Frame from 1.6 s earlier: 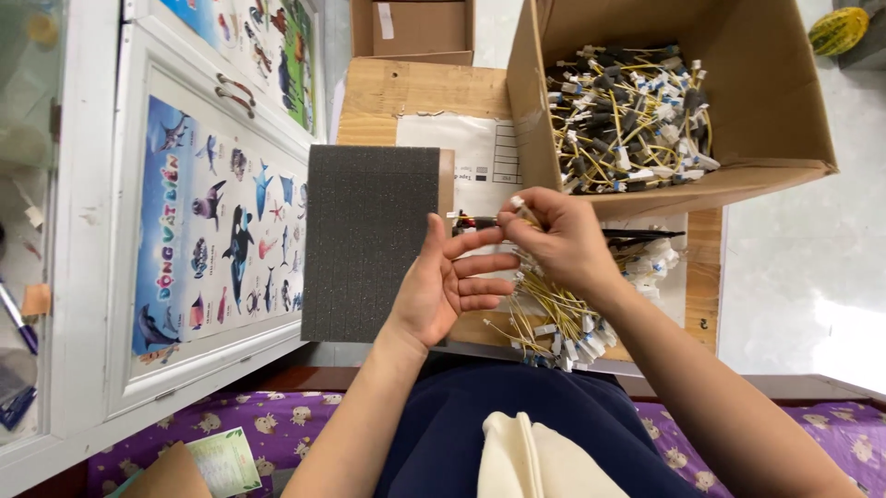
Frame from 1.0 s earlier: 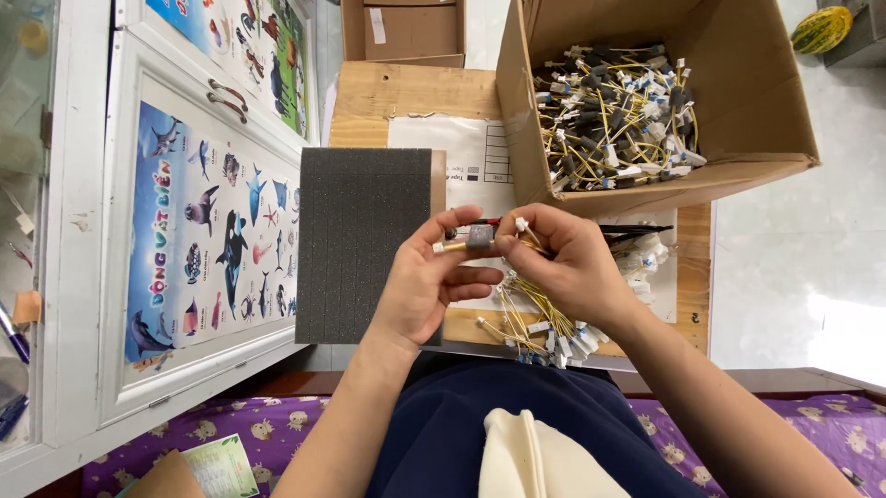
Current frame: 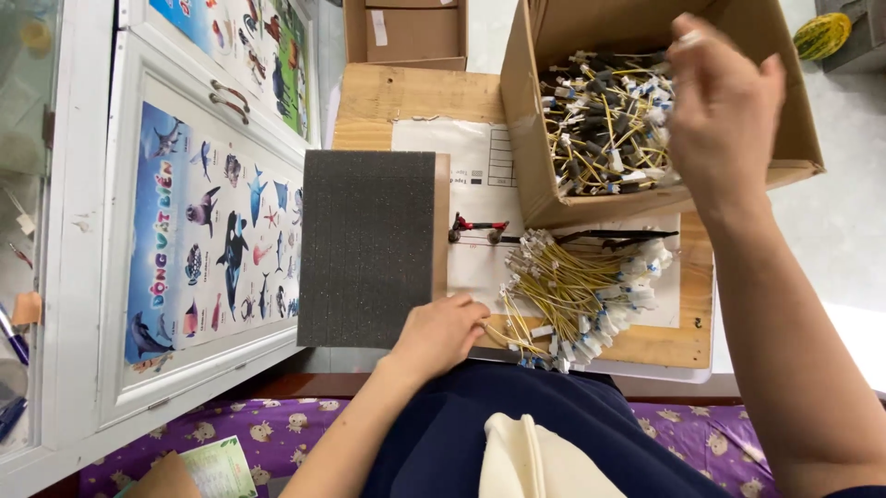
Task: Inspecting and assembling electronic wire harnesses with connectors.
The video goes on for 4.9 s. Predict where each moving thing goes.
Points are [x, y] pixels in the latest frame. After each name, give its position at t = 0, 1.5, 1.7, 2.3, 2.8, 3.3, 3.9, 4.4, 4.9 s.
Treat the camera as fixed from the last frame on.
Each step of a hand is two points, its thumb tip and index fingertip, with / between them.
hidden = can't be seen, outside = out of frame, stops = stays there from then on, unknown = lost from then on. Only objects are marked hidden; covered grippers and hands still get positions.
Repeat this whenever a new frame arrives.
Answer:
yellow wire harness with white connectors: hidden [493, 220] [493, 220] [495, 223] [494, 234] [496, 248] [512, 220] hidden hidden
small gray foam strip: hidden [475, 242] [478, 233] [480, 231] [479, 246] [482, 246] [497, 228] hidden hidden
left hand: [481, 331]/[484, 317] [466, 257]/[462, 247] [471, 250]/[467, 244] [477, 228]/[472, 235] [449, 225]/[481, 230] [429, 211]/[470, 208] [480, 261]/[464, 206] [421, 304]/[416, 283] [426, 179]/[426, 138]
right hand: [671, 59]/[669, 42] [494, 228]/[490, 212] [492, 228]/[489, 216] [499, 227]/[495, 212] [504, 242]/[501, 227] [510, 256]/[505, 243] [532, 216]/[526, 218] [503, 337]/[527, 315] [535, 241]/[516, 250]

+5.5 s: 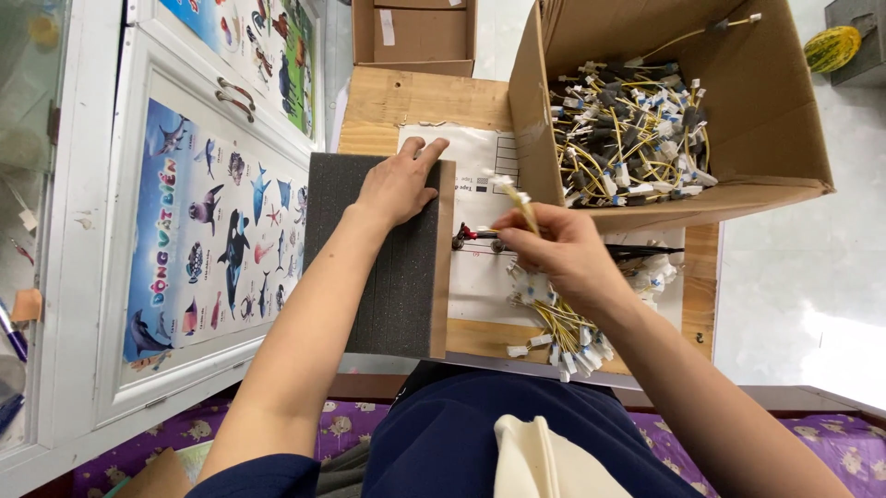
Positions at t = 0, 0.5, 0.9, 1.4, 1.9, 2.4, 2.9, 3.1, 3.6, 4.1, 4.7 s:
bunch of yellow wire harnesses: [533, 228] [505, 240] [523, 236] [530, 239] [533, 236] [533, 235] [543, 228] [549, 229] [541, 251] [548, 246] [732, 210]
yellow wire harness with white connectors: hidden hidden hidden [491, 236] [495, 236] [494, 242] [491, 250] [497, 249] [491, 252] [496, 256] [514, 166]
small gray foam strip: hidden hidden [429, 181] [410, 218] [485, 250] [486, 247] [479, 229] [479, 235] [477, 248] [485, 256] hidden
left hand: [430, 194]/[440, 142] [430, 195]/[427, 163] [432, 192]/[413, 157] [406, 234]/[404, 235] [475, 261]/[476, 262] [479, 240]/[481, 249] [394, 211]/[479, 228] [482, 257]/[491, 241] [434, 233]/[457, 211] [490, 276]/[454, 185] [484, 166]/[471, 144]
right hand: [505, 233]/[499, 235] [485, 241]/[482, 227] [500, 232]/[500, 224] [498, 240]/[506, 236] [503, 238]/[507, 235] [501, 239]/[500, 234] [503, 241]/[505, 244] [506, 246]/[504, 249] [505, 257]/[501, 250] [509, 252]/[509, 262] [739, 156]/[705, 146]

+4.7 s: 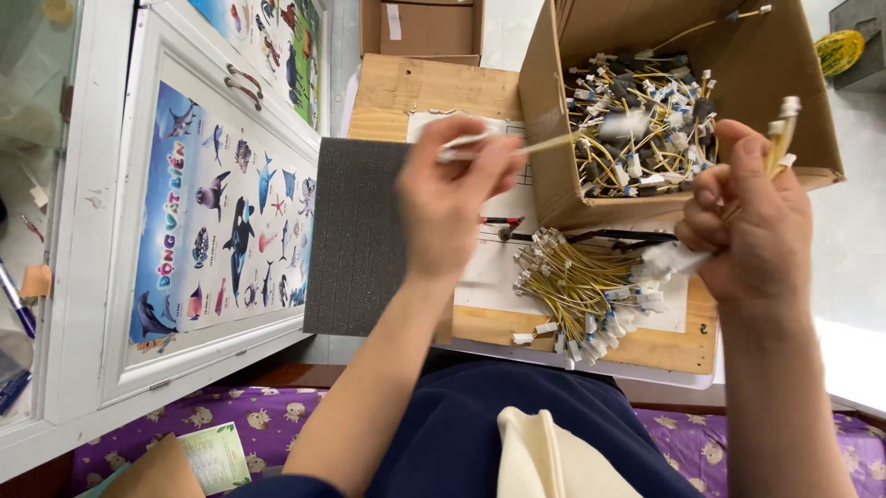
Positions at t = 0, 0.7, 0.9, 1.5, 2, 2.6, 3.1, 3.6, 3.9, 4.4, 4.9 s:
bunch of yellow wire harnesses: [748, 194] [560, 222] [561, 222] [531, 234] [532, 229] [529, 225] [535, 224] [534, 224] [533, 224] [550, 219] [540, 234]
yellow wire harness with white connectors: hidden [526, 193] [528, 207] [503, 223] [503, 223] [501, 221] [503, 223] [504, 223] [505, 227] [511, 221] [501, 247]
small gray foam strip: hidden hidden hidden hidden hidden [425, 162] [469, 241] [493, 236] [498, 234] [503, 210] [487, 250]
left hand: [503, 146]/[490, 125] [502, 201]/[500, 188] [494, 206]/[494, 198] [421, 164]/[424, 154] [427, 174]/[432, 140] [429, 173]/[416, 152] [444, 245]/[456, 248] [484, 244]/[485, 244] [491, 227]/[492, 232] [431, 198]/[508, 228] [502, 253]/[490, 198]
right hand: [757, 140]/[722, 131] [545, 194]/[540, 200] [557, 188]/[554, 193] [498, 231]/[516, 218] [503, 226]/[501, 224] [504, 229]/[502, 222] [512, 227]/[510, 222] [511, 226]/[507, 217] [512, 226]/[506, 218] [521, 222]/[524, 222] [512, 248]/[514, 247]

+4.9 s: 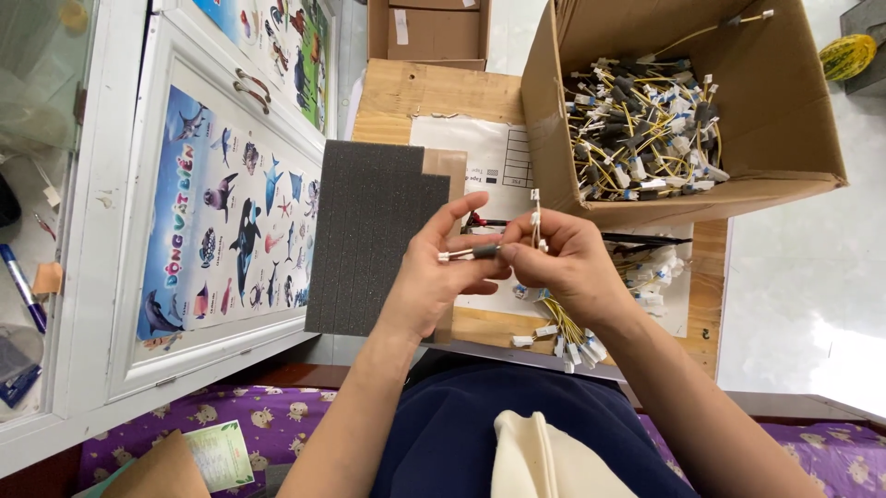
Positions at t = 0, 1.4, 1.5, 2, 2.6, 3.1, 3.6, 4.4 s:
bunch of yellow wire harnesses: [537, 237] [558, 260] [553, 259] [533, 225] [530, 235] [525, 232] [529, 226] [531, 224]
yellow wire harness with white connectors: hidden hidden [545, 242] [496, 219] [501, 226] stops
small gray foam strip: hidden hidden hidden hidden hidden [411, 166] [442, 192] [494, 234]
left hand: [499, 256]/[488, 201] [579, 190]/[582, 164] [545, 222]/[549, 215] [467, 190]/[463, 189] [411, 172]/[423, 145] [413, 173]/[404, 150] [424, 195]/[415, 196] [487, 240]/[488, 243]
right hand: [509, 250]/[511, 249] [542, 257]/[510, 247] [537, 258]/[507, 258] [500, 221]/[497, 211] [505, 233]/[510, 220] [502, 232]/[504, 224] [507, 234]/[505, 224] [509, 227]/[506, 218]

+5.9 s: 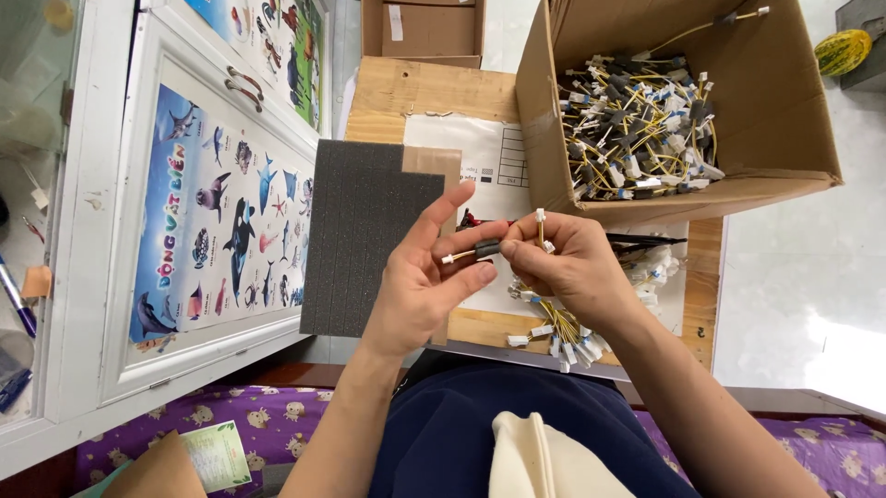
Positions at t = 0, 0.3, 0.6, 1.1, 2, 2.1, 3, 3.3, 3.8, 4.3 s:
yellow wire harness with white connectors: [500, 246] [504, 256] [622, 139] hidden hidden hidden hidden hidden hidden hidden
yellow wire harness with white connectors: hidden hidden hidden [500, 216] [494, 228] [493, 229] [500, 229] [500, 228] [504, 232] [494, 236]
small gray foam strip: hidden hidden hidden hidden [398, 159] [398, 159] [483, 245] [489, 237] [494, 237] [481, 222]
left hand: [488, 269]/[470, 187] [487, 259]/[481, 202] [585, 139]/[586, 85] [471, 193]/[462, 192] [398, 171]/[400, 147] [399, 171]/[398, 149] [475, 256]/[474, 258] [481, 247]/[481, 249] [486, 230]/[497, 247] [407, 194]/[487, 229]
right hand: [509, 244]/[508, 253] [514, 238]/[507, 256] [522, 239]/[496, 253] [503, 227]/[503, 222] [498, 236]/[503, 223] [499, 237]/[504, 224] [510, 236]/[508, 226] [506, 232]/[505, 222] [508, 240]/[503, 218] [506, 238]/[508, 239]

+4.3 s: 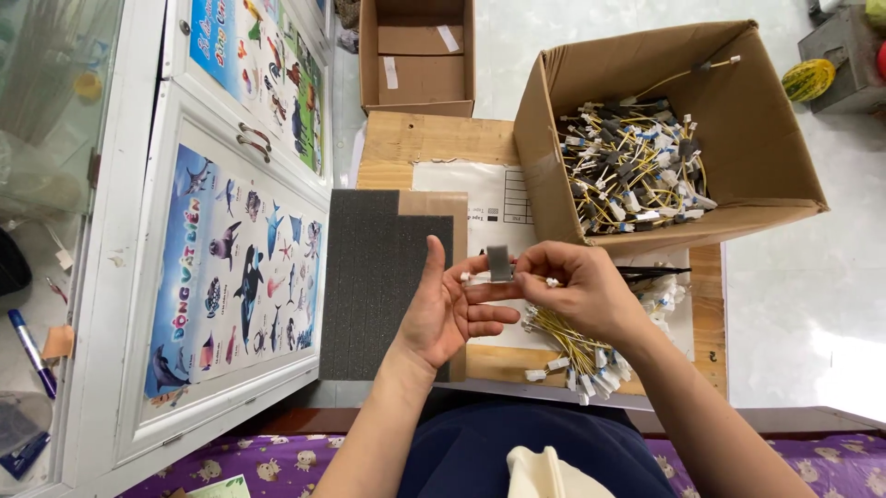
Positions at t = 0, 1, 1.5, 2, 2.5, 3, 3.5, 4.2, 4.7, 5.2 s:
yellow wire harness with white connectors: [512, 275] [527, 300] hidden hidden hidden hidden hidden hidden hidden hidden
yellow wire harness with white connectors: [554, 282] [573, 290] [585, 313] [564, 286] [517, 264] stops
small gray foam strip: [498, 263] [515, 304] hidden hidden hidden hidden hidden hidden hidden hidden
small gray foam strip: hidden hidden hidden hidden hidden hidden [361, 190] [433, 256] [469, 309] [510, 272]
left hand: [428, 240]/[504, 269] [524, 317]/[493, 239] [640, 185]/[591, 127] [527, 257]/[523, 253] [422, 229]/[418, 234] [395, 200]/[375, 186] [372, 198]/[366, 181] [435, 279]/[464, 276] [457, 295]/[476, 299] [505, 277]/[462, 239]
right hand: [523, 277]/[525, 277] [536, 293]/[534, 304] [554, 329]/[535, 317] [556, 308]/[538, 286] [521, 269]/[515, 259] stops

